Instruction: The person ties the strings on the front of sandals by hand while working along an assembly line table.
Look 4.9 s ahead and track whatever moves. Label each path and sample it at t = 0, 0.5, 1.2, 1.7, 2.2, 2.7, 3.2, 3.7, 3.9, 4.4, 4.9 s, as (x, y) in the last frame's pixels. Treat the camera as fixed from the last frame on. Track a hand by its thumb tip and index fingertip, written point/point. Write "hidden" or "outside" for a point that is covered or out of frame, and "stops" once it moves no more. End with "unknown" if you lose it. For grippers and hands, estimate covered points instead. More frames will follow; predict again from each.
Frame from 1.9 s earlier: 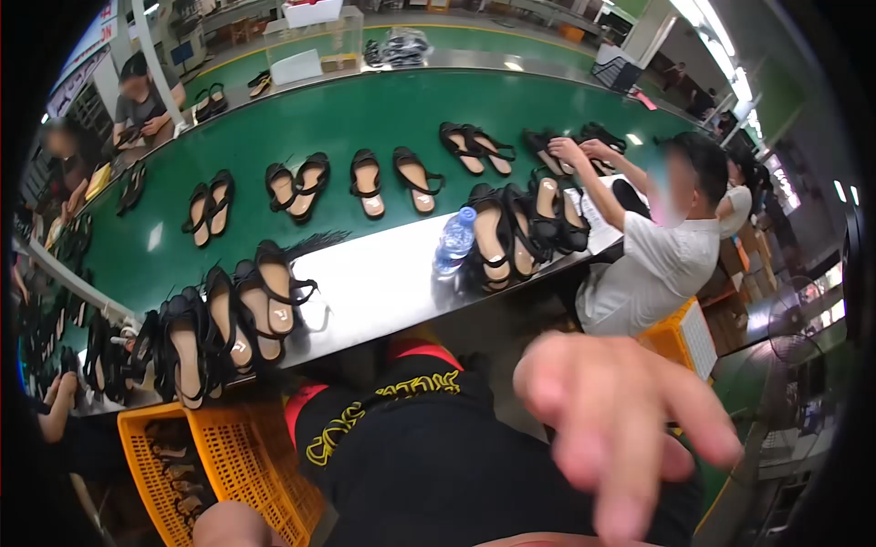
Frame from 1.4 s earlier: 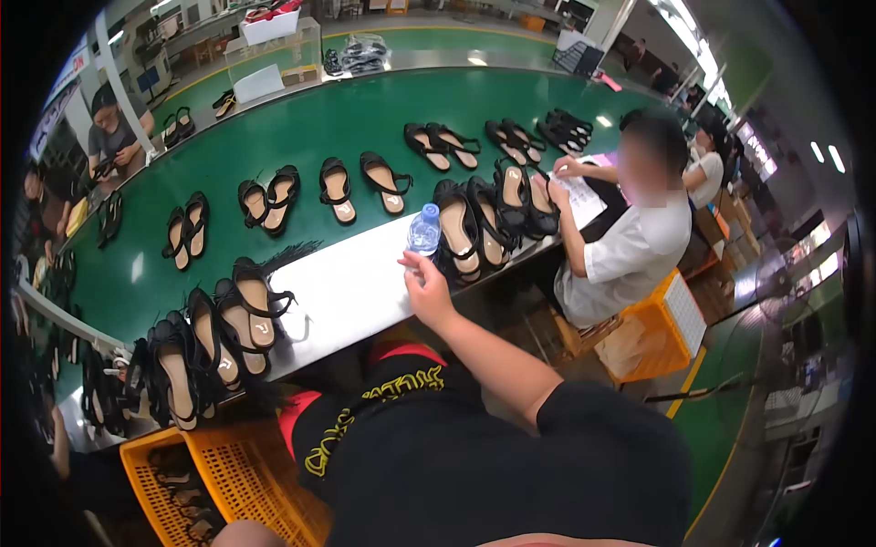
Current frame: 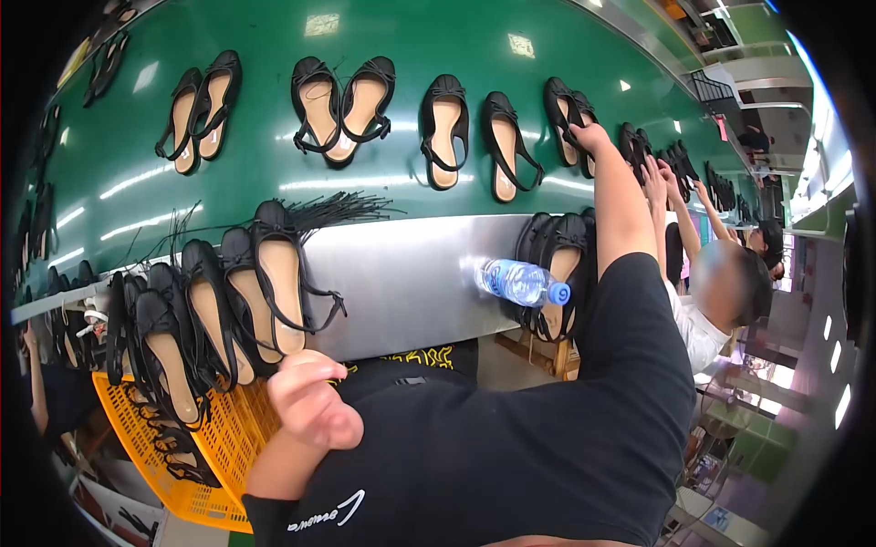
black slingback sandal with tan insole: (561, 116) (583, 120) (400, 258) (400, 258) (400, 258) (400, 258) (404, 250) (396, 251) (398, 252) (399, 251) (408, 268)
black slingback sandal with tan insole: (584, 123) (612, 135) (442, 290) (442, 290) (442, 290) (442, 290) (442, 290) (430, 301) stops
thin black string: hidden hidden hidden hidden (314, 405) (356, 366) (397, 328) (433, 294) (426, 290) (416, 295) (424, 298)
left hand: (341, 421)/(327, 386) (383, 365)/(392, 346) (313, 404)/(317, 398) (266, 379)/(256, 380) (283, 375)/(283, 365) (291, 386)/(291, 373) (428, 291)/(416, 263) (404, 295)/(403, 278) (406, 297)/(406, 280) (402, 298)/(401, 273) (418, 308)/(424, 294)
right hand: (566, 127)/(582, 132) (616, 145)/(614, 148) (370, 388)/(363, 384) (297, 383)/(299, 379) (342, 413)/(347, 411) (574, 456)/(571, 456) (494, 385)/(489, 379) (434, 300)/(434, 295) (429, 295)/(430, 294) (420, 298)/(423, 294) (422, 299)/(423, 295)

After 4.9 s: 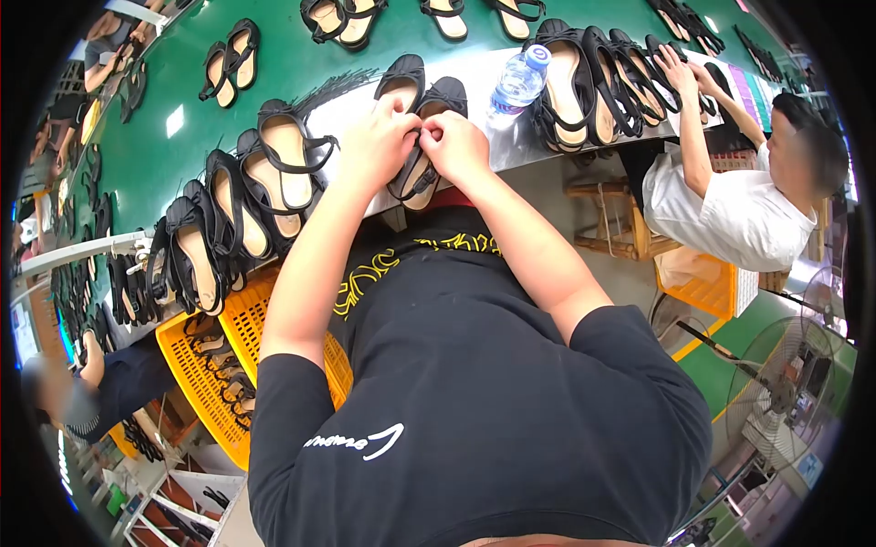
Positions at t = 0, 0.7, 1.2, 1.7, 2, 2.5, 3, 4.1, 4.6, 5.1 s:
thin black string: (422, 127) (421, 126) (423, 119) (421, 125) (422, 126) (472, 163) (490, 136) (404, 105) stops
left hand: (413, 133)/(414, 117) (413, 133)/(414, 124) (411, 135)/(416, 116) (407, 132)/(412, 116) (404, 138)/(403, 132) (336, 168)/(329, 166) (357, 208)/(352, 202) (389, 114)/(388, 109) (401, 117)/(396, 115) (397, 113)/(397, 108)
right hand: (424, 133)/(426, 132) (425, 133)/(427, 130) (431, 128)/(426, 123) (424, 131)/(424, 126) (424, 131)/(423, 124) (502, 180)/(504, 191) (540, 152)/(528, 172) (411, 106)/(415, 98) stops

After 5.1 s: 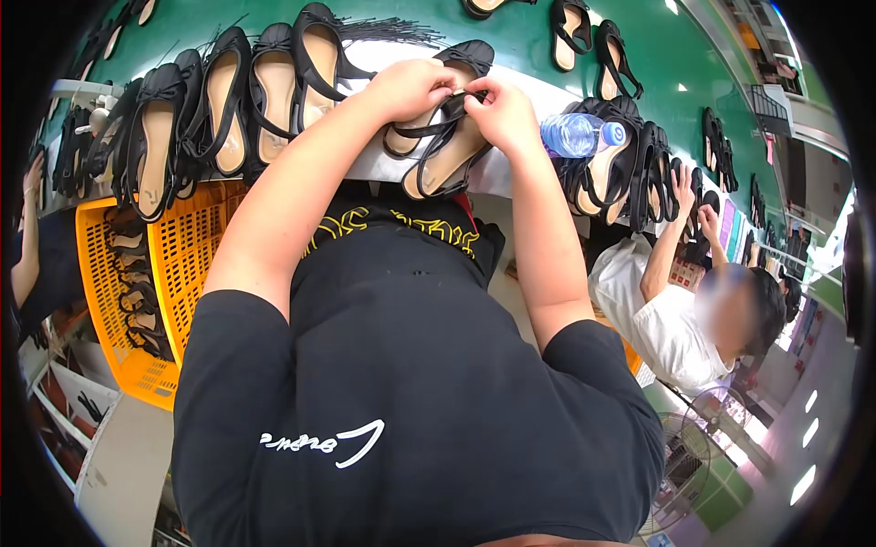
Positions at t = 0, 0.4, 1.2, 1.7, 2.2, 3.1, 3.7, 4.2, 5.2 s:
right hand: (468, 99)/(471, 93) (453, 95)/(458, 91) (459, 94)/(464, 87) (472, 72)/(471, 74) (477, 66)/(472, 61) (473, 81)/(472, 81) (466, 91)/(465, 91) stops

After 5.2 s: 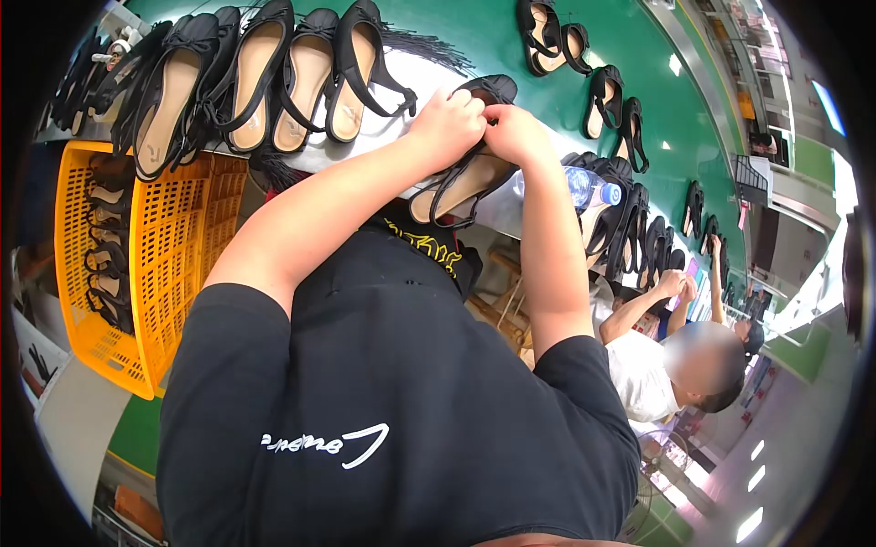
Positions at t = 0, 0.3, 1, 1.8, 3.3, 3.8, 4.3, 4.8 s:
black slingback sandal with tan insole: (465, 118) (469, 115) (473, 116) (473, 114) (473, 124) (473, 124) (478, 125) (457, 135)
thin black string: (487, 119) (485, 118) (475, 125) (477, 125) (429, 173) (449, 166) (492, 178) (498, 180)
left hand: (469, 128)/(468, 126) (470, 121)/(468, 117) (461, 137)/(464, 125) (461, 140)/(465, 136) (423, 132)/(419, 132) (436, 160)/(435, 162) (445, 148)/(437, 120) (414, 161)/(422, 134)
right hand: (486, 125)/(482, 123) (487, 125)/(486, 123) (485, 127)/(481, 127) (482, 128)/(481, 127) (441, 207)/(447, 194) (456, 189)/(458, 179) (492, 183)/(491, 173) (507, 194)/(505, 186)

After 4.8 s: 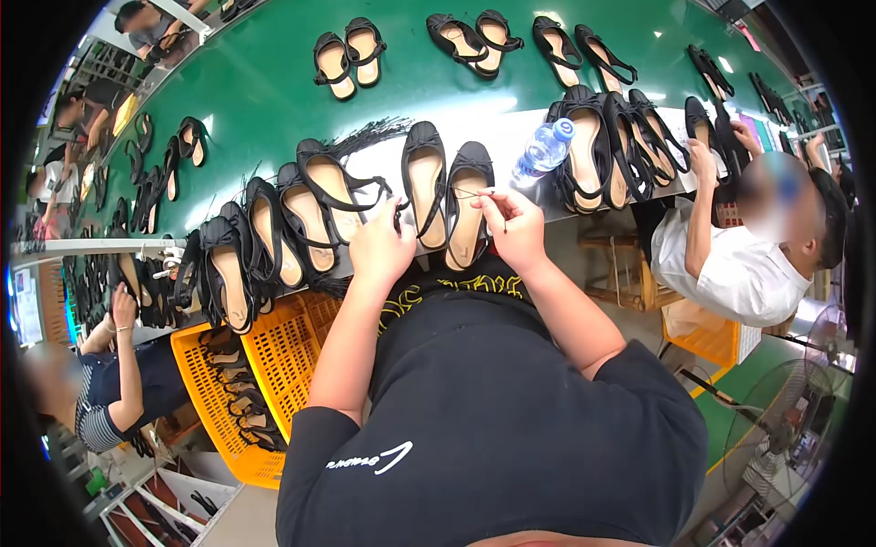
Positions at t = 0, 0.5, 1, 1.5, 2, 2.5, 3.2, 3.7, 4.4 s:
black slingback sandal with tan insole: (426, 183) (420, 202) stops
thin black string: (471, 194) (468, 201) (463, 188) (480, 184) (478, 194) (464, 231) (448, 266) (434, 238) (417, 232)
left hand: (403, 225)/(399, 202) (408, 235)/(404, 206) (451, 203)/(453, 188) (469, 196)/(474, 184) (463, 205)/(463, 195) (441, 239)/(448, 228) (440, 254)/(462, 261) (428, 244)/(424, 245) (414, 241)/(412, 241)
right hand: (485, 200)/(480, 194) (474, 202)/(473, 198) (469, 192)/(465, 186) (491, 185)/(487, 178) (487, 195)/(491, 194) (483, 225)/(489, 230) (459, 283)/(452, 275) (441, 231)/(443, 225) (426, 238)/(426, 233)

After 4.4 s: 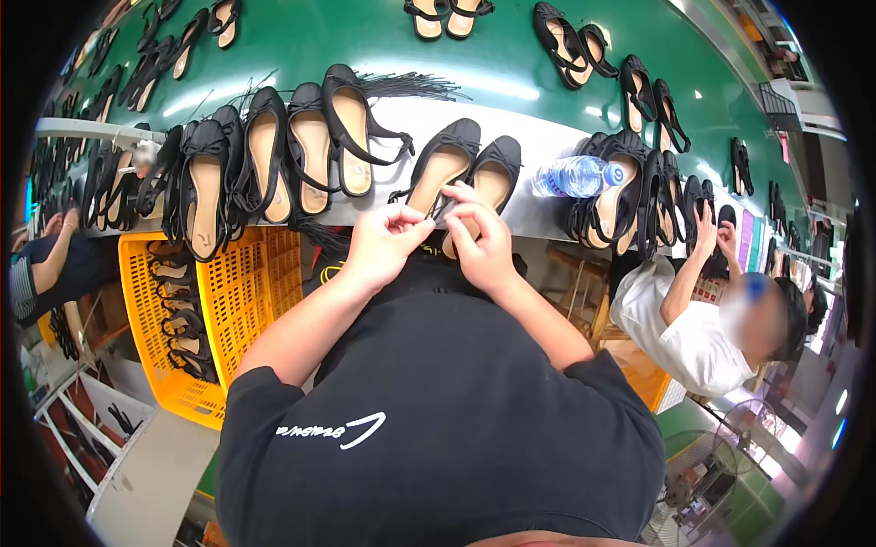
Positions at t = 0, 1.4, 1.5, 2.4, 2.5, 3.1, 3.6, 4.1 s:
thin black string: (438, 213) (441, 189) (441, 189) (441, 195) (443, 196) (442, 192) (447, 191) (444, 198)
left hand: (431, 220)/(428, 219) (437, 208)/(434, 201) (436, 208)/(433, 201) (439, 212)/(437, 205) stops
right hand: (446, 223)/(449, 219) (444, 195)/(440, 186) (444, 199)/(441, 189) (446, 202)/(444, 197) (444, 201)/(440, 198) (453, 201)/(452, 192) (448, 203)/(444, 199) (448, 201)/(443, 199)

